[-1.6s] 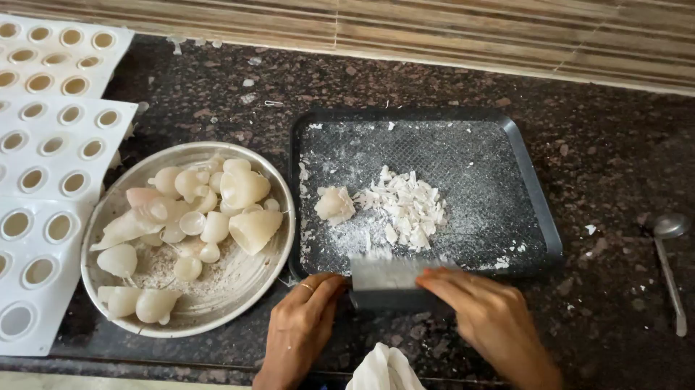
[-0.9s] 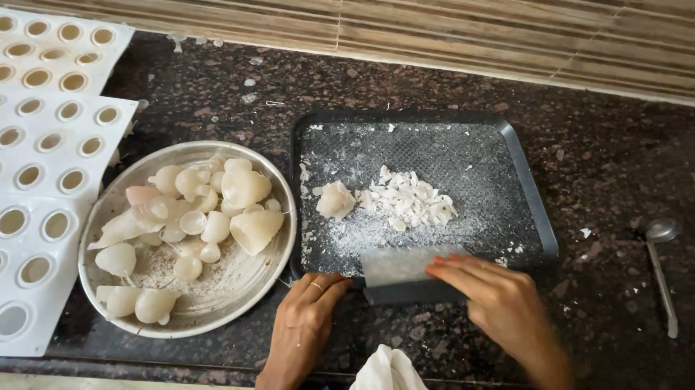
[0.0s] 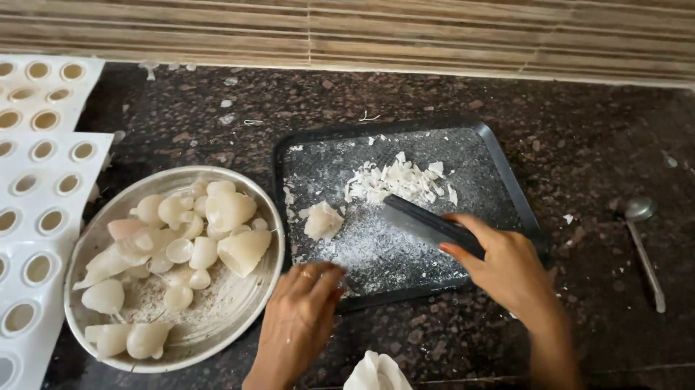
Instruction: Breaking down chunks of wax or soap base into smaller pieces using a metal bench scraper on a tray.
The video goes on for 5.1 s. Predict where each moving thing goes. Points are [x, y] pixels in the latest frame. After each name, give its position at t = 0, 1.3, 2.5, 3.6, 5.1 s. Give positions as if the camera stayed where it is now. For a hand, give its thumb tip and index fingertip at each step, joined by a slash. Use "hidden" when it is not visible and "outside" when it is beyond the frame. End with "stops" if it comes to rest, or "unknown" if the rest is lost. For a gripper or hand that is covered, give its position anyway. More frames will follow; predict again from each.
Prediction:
metal bench scraper with dark handle: [426, 224] [435, 224] [388, 208] [516, 132] [361, 191]
off-white wax chunk: [321, 221] [368, 238] [362, 250] stops
left hand: [336, 291]/[341, 272] [370, 247]/[360, 218] [367, 263]/[355, 237] stops
right hand: [445, 244]/[449, 215] [451, 241]/[459, 214] [400, 229]/[420, 180] [521, 195]/[600, 141] [379, 229]/[388, 190]

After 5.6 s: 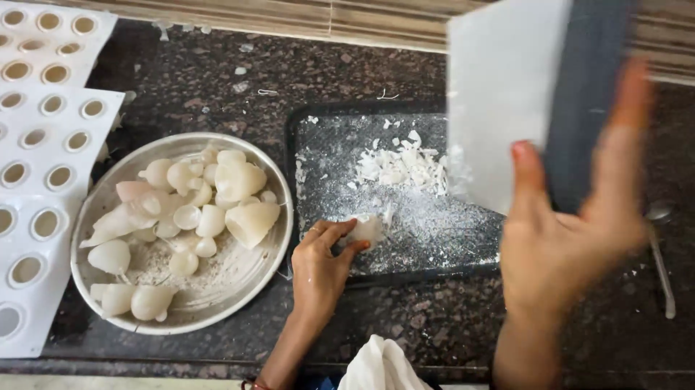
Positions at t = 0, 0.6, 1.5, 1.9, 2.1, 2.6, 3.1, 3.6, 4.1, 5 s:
metal bench scraper with dark handle: [534, 103] [338, 187] [438, 203] [429, 201] [424, 200] [461, 203] [464, 184] [479, 169] [496, 166] [411, 197]
off-white wax chunk: [367, 230] [366, 230] [365, 231] [354, 226] [354, 226] [335, 221] stops
left hand: [364, 243]/[352, 219] [352, 242]/[351, 227] [357, 250]/[358, 219] [331, 247]/[344, 211] [344, 243]/[347, 212] [361, 237]/[379, 204] [387, 246]/[385, 238] [374, 245]/[382, 233] [374, 245]/[380, 239] [380, 244]/[370, 229]
right hand: [514, 151]/[589, 116] [359, 223]/[354, 183] [440, 223]/[466, 169] [443, 225]/[458, 203] [426, 224]/[450, 188] [463, 228]/[492, 179] [456, 215]/[517, 156] [456, 197]/[531, 151] [471, 201]/[553, 166] [410, 222]/[454, 180]

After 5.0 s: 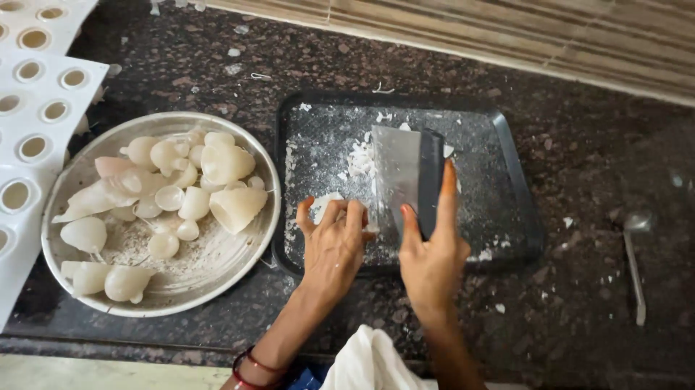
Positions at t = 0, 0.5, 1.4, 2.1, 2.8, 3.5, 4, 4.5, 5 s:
metal bench scraper with dark handle: [407, 182] [451, 177] [423, 176] [414, 162] [418, 161] [437, 143] [399, 173] [481, 183] [460, 198]
off-white wax chunk: [326, 206] [326, 206] [326, 206] [326, 206] [326, 206] [326, 206] [326, 206] [346, 209] [354, 213]
left hand: [372, 230]/[364, 214] [382, 241]/[370, 204] [377, 246]/[368, 201] [350, 246]/[338, 211] [345, 240]/[340, 213] [341, 236]/[342, 211] [338, 236]/[338, 212] [319, 232]/[338, 200] [356, 225]/[351, 201]
right hand: [404, 207]/[452, 166] [439, 198]/[513, 147] [418, 202]/[478, 138] [416, 189]/[454, 116] [424, 188]/[472, 119] [438, 178]/[489, 103] [410, 194]/[427, 128] [472, 203]/[544, 149] [456, 217]/[519, 163]

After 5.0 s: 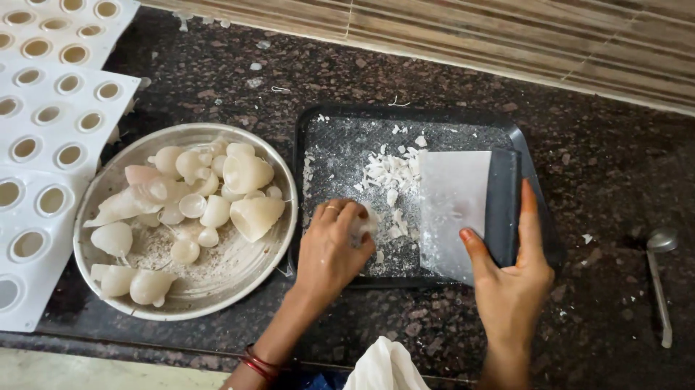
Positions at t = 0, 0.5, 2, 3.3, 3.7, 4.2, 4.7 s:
metal bench scraper with dark handle: [469, 212] [438, 199] [502, 121] [379, 171] [495, 116] [460, 134] [391, 162]
left hand: [366, 236]/[361, 212] [369, 236]/[353, 205] [361, 230]/[351, 202] [360, 231]/[350, 203] [361, 231]/[352, 203] [358, 230]/[350, 204] [356, 226]/[348, 199]
right hand: [465, 231]/[528, 180] [438, 222]/[491, 165] [481, 148]/[577, 109] [386, 198]/[417, 143] [467, 163]/[563, 119] [461, 163]/[528, 106] [396, 190]/[438, 135]

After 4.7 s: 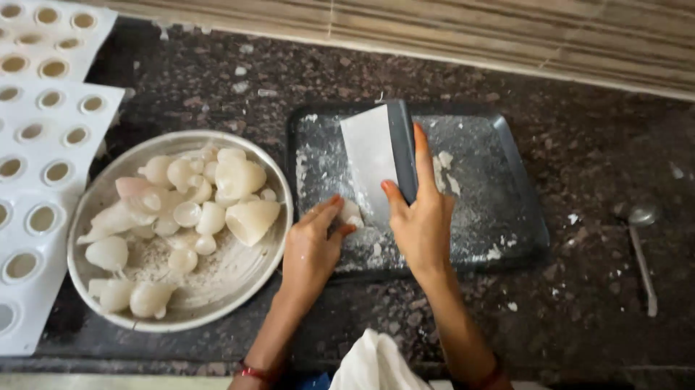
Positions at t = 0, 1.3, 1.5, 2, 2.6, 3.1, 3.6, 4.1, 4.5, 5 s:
metal bench scraper with dark handle: [379, 160] [466, 161] [484, 179] [475, 205] [434, 199] [382, 195] [377, 201] [371, 183] [447, 152] [454, 156]
off-white wax chunk: [350, 214] [353, 213] [349, 216] [325, 195] [319, 199] stops
left hand: [349, 226]/[340, 200] [367, 231]/[345, 191] [354, 230]/[351, 196] [350, 219]/[370, 195] [367, 257]/[364, 242] [366, 253]/[360, 245] [364, 252]/[359, 247] [363, 251]/[358, 248] [360, 250]/[356, 248] [360, 251]/[352, 246]
right hand: [386, 188]/[424, 131] [449, 190]/[509, 140] [473, 202]/[541, 153] [469, 224]/[525, 183] [432, 225]/[491, 166] [391, 220]/[419, 160] [391, 226]/[416, 173] [391, 216]/[415, 161] [444, 186]/[492, 134] [451, 187]/[502, 136]

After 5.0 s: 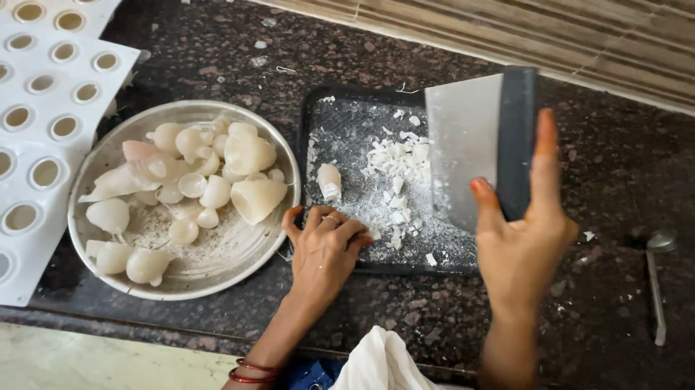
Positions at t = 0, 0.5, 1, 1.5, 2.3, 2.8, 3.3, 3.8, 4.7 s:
metal bench scraper with dark handle: [481, 146] [457, 174] [417, 147] [411, 161] [409, 150] [370, 154] [450, 159] [457, 175] [419, 282]
left hand: [368, 237]/[360, 231] [365, 243]/[358, 229] [347, 221]/[331, 207] [338, 214]/[326, 203] [336, 217]/[329, 207] [336, 218]/[330, 212] [361, 231]/[356, 221] [388, 242]/[383, 231] [348, 266]/[343, 259]
right hand: [473, 179]/[537, 128] [459, 202]/[514, 141] [419, 184]/[474, 120] [414, 192]/[456, 139] [416, 184]/[457, 120] [381, 185]/[396, 130] [448, 189]/[515, 137] [451, 203]/[527, 146] [476, 295]/[448, 275]

